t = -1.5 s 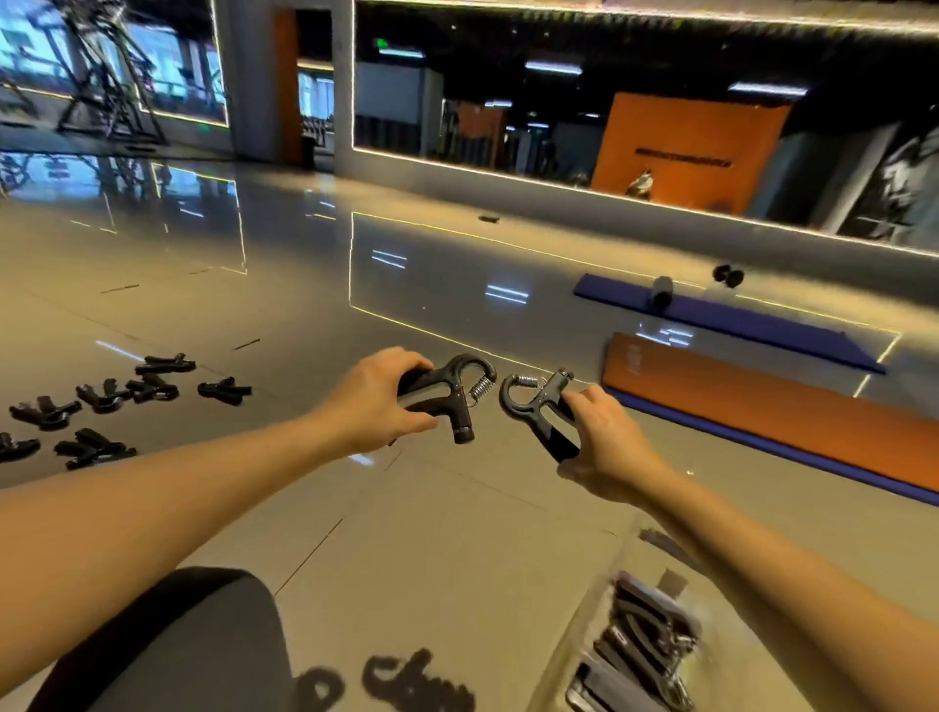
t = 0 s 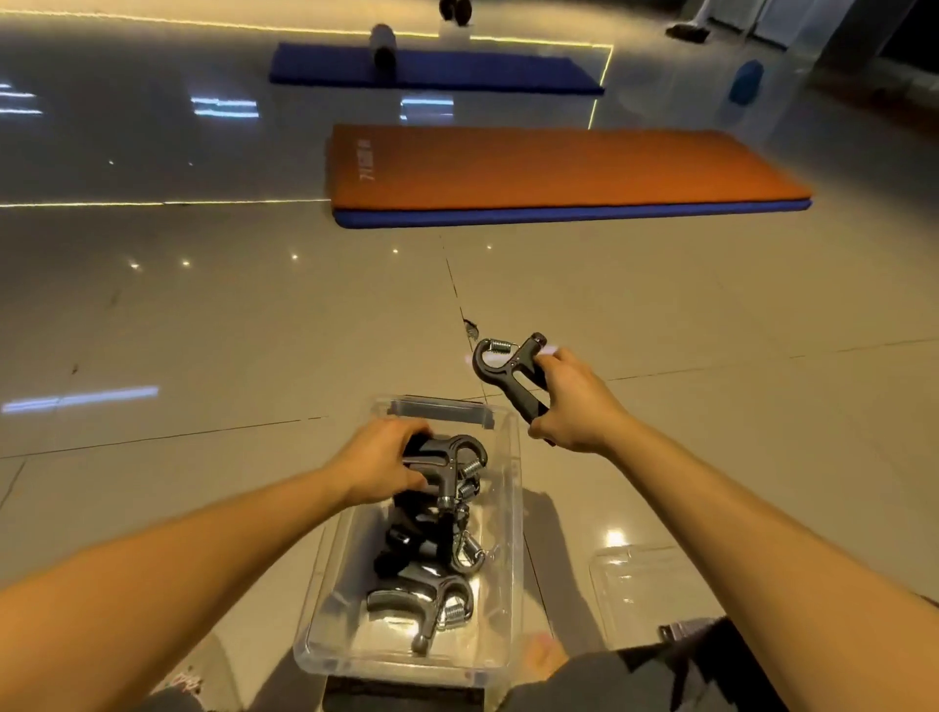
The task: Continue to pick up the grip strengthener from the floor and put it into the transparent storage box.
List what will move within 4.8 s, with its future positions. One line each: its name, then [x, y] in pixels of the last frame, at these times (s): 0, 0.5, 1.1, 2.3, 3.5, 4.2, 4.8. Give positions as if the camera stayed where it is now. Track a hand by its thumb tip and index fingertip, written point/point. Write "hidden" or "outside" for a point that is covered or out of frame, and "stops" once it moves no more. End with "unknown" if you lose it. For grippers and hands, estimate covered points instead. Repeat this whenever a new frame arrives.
black grip strengthener: [445, 464] [449, 487] [449, 491] [438, 481] stops
black grip strengthener: [515, 373] [501, 377] [498, 381] [439, 420] [442, 480] [441, 584] [434, 596]
left hand: [432, 482]/[436, 433] [432, 491]/[438, 456] [435, 490]/[433, 447] [421, 378]/[430, 370] [428, 520]/[437, 449] [412, 609]/[426, 558] [417, 610]/[426, 562]
right hand: [529, 420]/[535, 377] [516, 418]/[518, 376] [512, 419]/[511, 378] [458, 355]/[460, 347] [494, 468]/[498, 479] [503, 521]/[515, 475] [505, 522]/[511, 467]

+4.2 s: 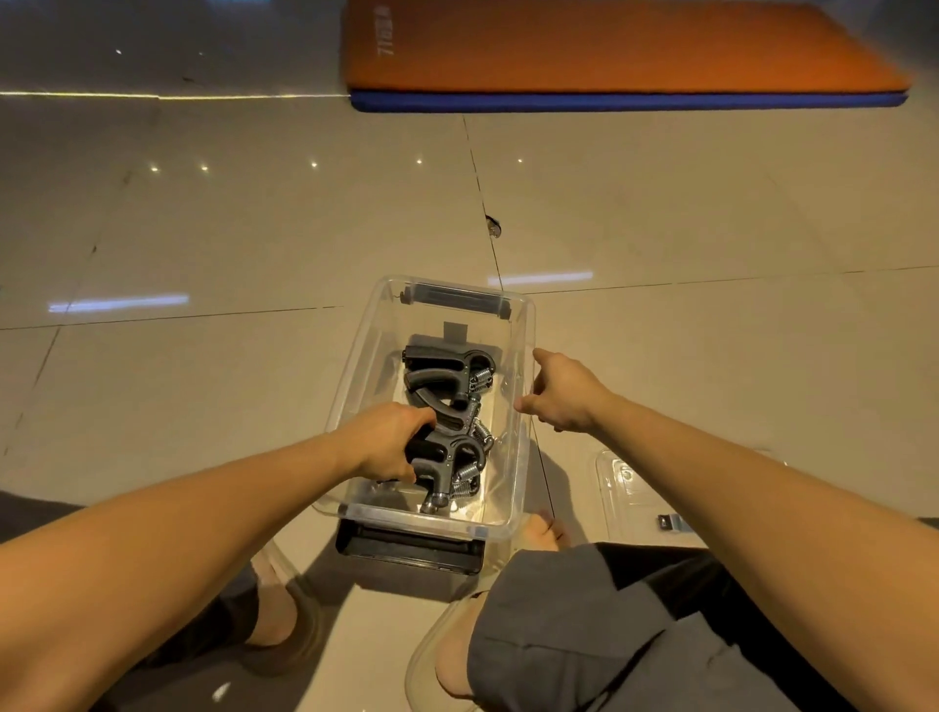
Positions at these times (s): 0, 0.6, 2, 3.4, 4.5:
black grip strengthener: [448, 460] [442, 472] [415, 483] stops
left hand: [419, 478]/[434, 436] [424, 482]/[435, 442] [149, 471]/[174, 396] outside outside
right hand: [512, 403]/[527, 363] [514, 404]/[524, 355] [247, 427]/[303, 361] outside outside

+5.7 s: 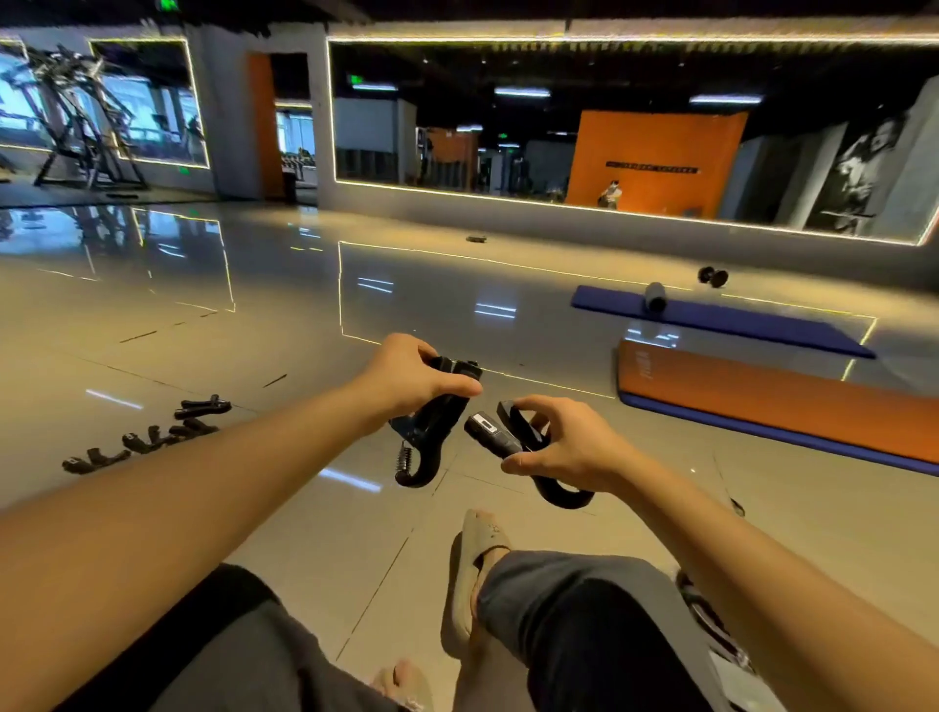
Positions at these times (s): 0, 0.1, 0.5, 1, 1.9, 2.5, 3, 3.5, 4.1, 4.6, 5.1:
black grip strengthener: [430, 420] [470, 439] [687, 508] [803, 564] [754, 626] [755, 648] [746, 658] [752, 656] [741, 673] stops
black grip strengthener: [531, 454] [578, 479] [802, 568] outside [841, 631] [836, 632] [834, 630] stops
left hand: [481, 387]/[451, 380] [525, 398]/[484, 396] [755, 454]/[669, 451] [832, 520]/[769, 517] [756, 591]/[728, 589] [739, 613]/[726, 625] [728, 622]/[710, 644] [751, 628]/[719, 608] [717, 670]/[724, 634] [722, 679]/[713, 651] [705, 691]/[708, 657]
right hand: [501, 462]/[510, 403] [546, 489]/[552, 418] [771, 584]/[756, 493] [907, 654]/[894, 582] [820, 634]/[823, 604] [811, 631]/[817, 603] [809, 629]/[816, 604] stops

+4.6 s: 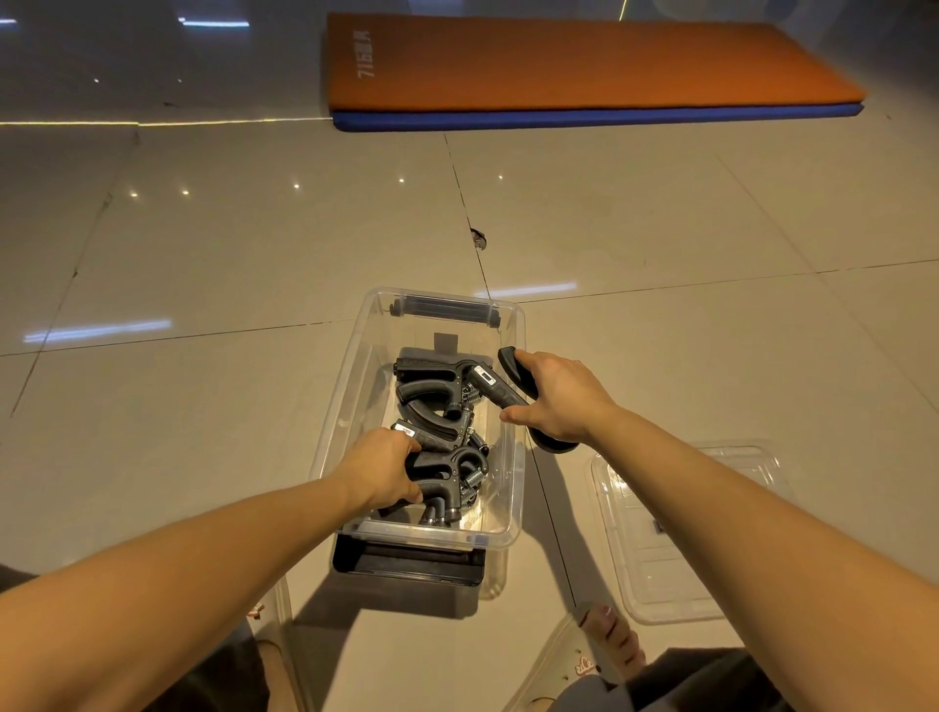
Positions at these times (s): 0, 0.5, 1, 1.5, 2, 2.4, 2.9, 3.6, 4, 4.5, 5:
black grip strengthener: [524, 398] [523, 397] [523, 396] [522, 397] [480, 350] [457, 341] [445, 367] [430, 361] [439, 404] [445, 420] [444, 423]
left hand: [425, 495]/[421, 461] [409, 516]/[418, 468] [398, 512]/[419, 463] [422, 508]/[428, 458] [459, 363]/[458, 349] [407, 337]/[399, 270] [411, 393]/[427, 313] [399, 381]/[402, 318] [415, 419]/[430, 369] [421, 438]/[440, 394] [424, 443]/[440, 401]
right hand: [497, 410]/[510, 365] [496, 411]/[512, 369] [497, 411]/[512, 369] [497, 410]/[511, 366] [448, 357]/[483, 298] [421, 359]/[444, 279] [431, 402]/[419, 320] [475, 359]/[471, 367] [514, 358]/[524, 346] [513, 370]/[526, 350] [514, 370]/[528, 349]

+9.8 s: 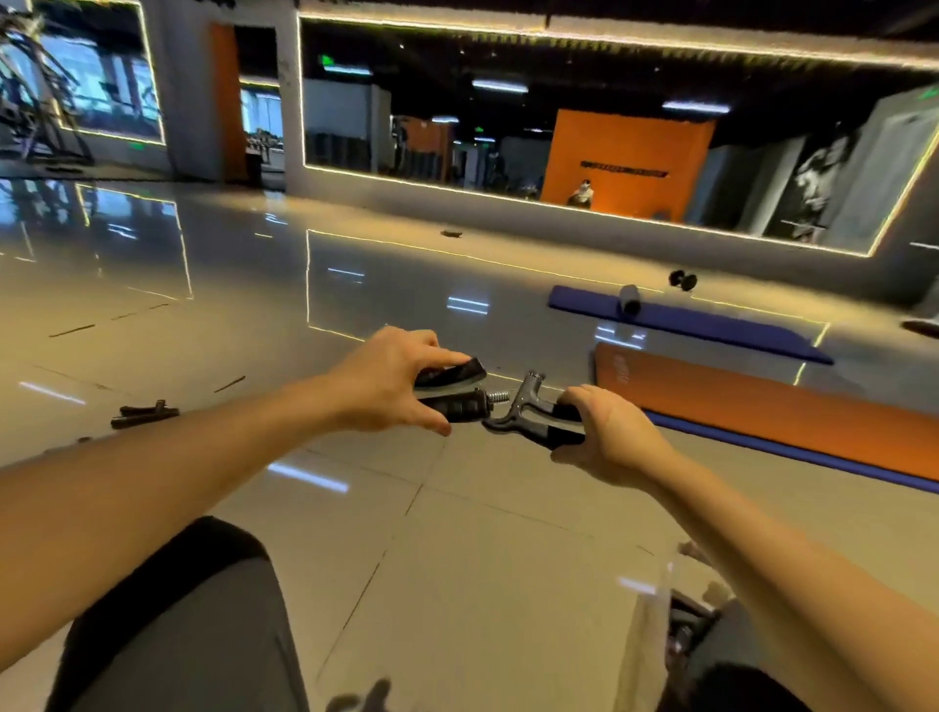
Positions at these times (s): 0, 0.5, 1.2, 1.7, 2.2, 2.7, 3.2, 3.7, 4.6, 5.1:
black grip strengthener: [437, 393] [687, 525] [725, 590] [727, 625] [714, 650] [704, 647] [719, 637] [715, 637] [723, 649] [719, 623]
black grip strengthener: [534, 415] [800, 556] [843, 635] [836, 634] [830, 642] [810, 617] [801, 605] stops
left hand: [453, 432]/[470, 358] [705, 561]/[720, 492] [756, 617]/[763, 571] [761, 654]/[751, 595] [740, 680]/[731, 625] [730, 674]/[720, 640] [767, 637]/[719, 601] [739, 628]/[690, 588] [718, 644]/[728, 622] [708, 617]/[690, 595]
right hand: [551, 454]/[556, 417] [826, 607]/[827, 560] [863, 679]/[874, 651] [849, 672]/[862, 650] [843, 676]/[856, 656] [825, 650]/[833, 628] [816, 638]/[823, 615] stops

